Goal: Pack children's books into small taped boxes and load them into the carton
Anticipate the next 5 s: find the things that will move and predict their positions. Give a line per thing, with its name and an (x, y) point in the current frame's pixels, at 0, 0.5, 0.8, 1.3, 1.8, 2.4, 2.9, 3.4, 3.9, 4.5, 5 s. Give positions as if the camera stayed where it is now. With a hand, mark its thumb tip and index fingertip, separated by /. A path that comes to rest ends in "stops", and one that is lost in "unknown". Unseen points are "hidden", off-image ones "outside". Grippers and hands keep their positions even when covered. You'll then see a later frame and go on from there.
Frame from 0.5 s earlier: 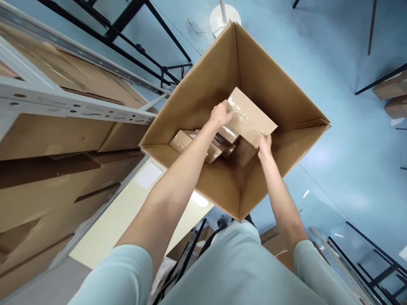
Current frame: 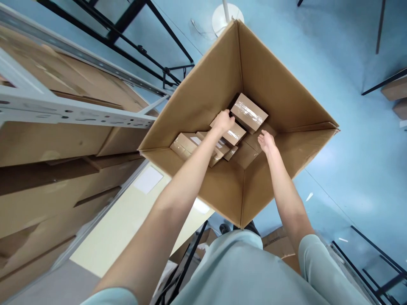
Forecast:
left hand: (231, 118)/(230, 113) (216, 196)/(222, 191) outside/(172, 291) outside outside outside outside outside outside outside outside
right hand: (261, 129)/(259, 129) (249, 172)/(249, 165) (197, 253)/(203, 223) outside outside outside outside outside outside outside outside

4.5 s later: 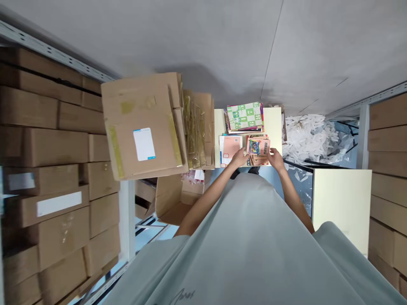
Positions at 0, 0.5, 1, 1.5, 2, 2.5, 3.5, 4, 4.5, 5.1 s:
small pink children's book: (259, 147) (256, 150) (263, 154) (287, 172) (309, 217) (344, 237) (394, 240) (393, 237) outside (401, 251)
left hand: (249, 155)/(248, 150) (250, 154)/(248, 154) (261, 156)/(258, 155) (286, 175)/(282, 171) (307, 226)/(301, 212) (347, 235)/(336, 221) (392, 245)/(380, 235) (391, 229)/(375, 218) (402, 249)/(395, 244) outside/(387, 238)
right hand: (265, 151)/(267, 149) (267, 152)/(266, 152) (270, 158)/(270, 158) (290, 181)/(289, 178) (305, 220)/(307, 220) (353, 248)/(349, 238) (393, 242)/(382, 234) outside/(391, 237) outside/(396, 238) outside/(393, 248)

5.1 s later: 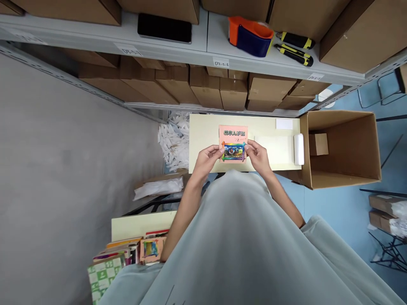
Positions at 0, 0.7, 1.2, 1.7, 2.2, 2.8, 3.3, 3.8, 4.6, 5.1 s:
small pink children's book: (233, 143) (239, 142) (235, 145) (234, 140) (235, 143) (237, 134) (237, 141) (236, 140) (235, 149) (231, 144)
left hand: (226, 148)/(225, 149) (237, 155)/(235, 147) (226, 152)/(225, 150) (237, 155)/(237, 151) (230, 151)/(228, 154) (239, 153)/(238, 147) (227, 147)/(226, 148) (235, 153)/(235, 149) (220, 148)/(222, 148) (218, 143)/(219, 140)
right hand: (244, 145)/(239, 140) (242, 148)/(237, 146) (243, 146)/(242, 140) (236, 148)/(233, 148) (243, 145)/(237, 146) (237, 144)/(235, 144) (245, 144)/(240, 142) (237, 146)/(233, 145) (244, 147)/(238, 148) (243, 142)/(239, 140)

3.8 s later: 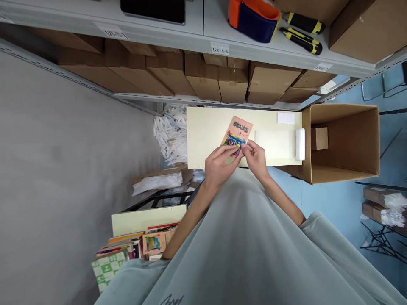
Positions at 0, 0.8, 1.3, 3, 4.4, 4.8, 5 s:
small pink children's book: (237, 136) (236, 145) (231, 141) (197, 118) stops
white foam wrap roll: (300, 144) (300, 144) (300, 144) (300, 144) (261, 142) (267, 142) (284, 143)
left hand: (237, 150)/(237, 146) (221, 146)/(222, 146) (218, 140)/(219, 137) (198, 133)/(197, 132) (201, 148)/(200, 150) (198, 149)/(196, 151) unknown
right hand: (239, 144)/(234, 142) (247, 144)/(240, 145) (245, 139)/(241, 136) (222, 136)/(222, 133) (256, 147)/(264, 136) (268, 145)/(273, 135) (281, 146)/(293, 138)

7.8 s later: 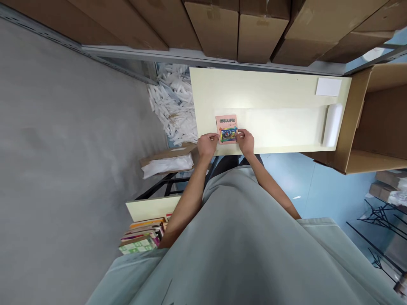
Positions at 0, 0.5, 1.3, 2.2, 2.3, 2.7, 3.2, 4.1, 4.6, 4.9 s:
small pink children's book: (227, 129) (226, 130) (246, 126) (256, 131) (254, 125) (254, 125) (254, 125) (249, 123) stops
slim black and yellow utility knife: hidden hidden hidden outside outside outside outside (269, 129) (266, 129) (262, 121)
left hand: (217, 136)/(217, 135) (215, 134)/(216, 135) (253, 128)/(256, 129) (267, 110)/(272, 105) (282, 88)/(287, 82) outside (251, 100)/(252, 91) (256, 127)/(258, 121) (255, 127)/(257, 119) (255, 126)/(256, 114)
right hand: (236, 133)/(236, 132) (235, 140)/(235, 135) (254, 143)/(252, 147) (280, 121)/(277, 124) (302, 96)/(295, 99) outside outside (268, 137)/(271, 128) (264, 137)/(268, 128) (262, 129)/(264, 120)

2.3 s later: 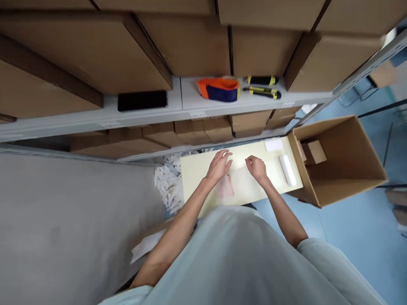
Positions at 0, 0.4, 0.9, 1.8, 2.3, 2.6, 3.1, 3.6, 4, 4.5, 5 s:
slim black and yellow utility knife: (263, 91) (257, 90) (264, 110) (244, 182) (241, 183) (236, 178) (236, 178) (239, 189) (244, 204) (255, 208) (269, 132)
left hand: (231, 161)/(234, 156) (246, 122)/(250, 116) (215, 172)/(216, 166) (232, 184)/(233, 179) (232, 184)/(232, 177) (232, 183)/(231, 173) (232, 183)/(231, 170) (232, 183)/(230, 170) (232, 184)/(231, 170) (235, 185)/(232, 172) (254, 135)/(256, 123)
right hand: (247, 160)/(245, 162) (264, 97)/(261, 91) (268, 119)/(267, 109) (244, 189)/(245, 181) (241, 190)/(243, 181) (237, 184)/(238, 176) (238, 186)/(238, 178) (242, 200)/(241, 190) (246, 215)/(245, 205) (255, 216)/(256, 206) (271, 138)/(269, 132)

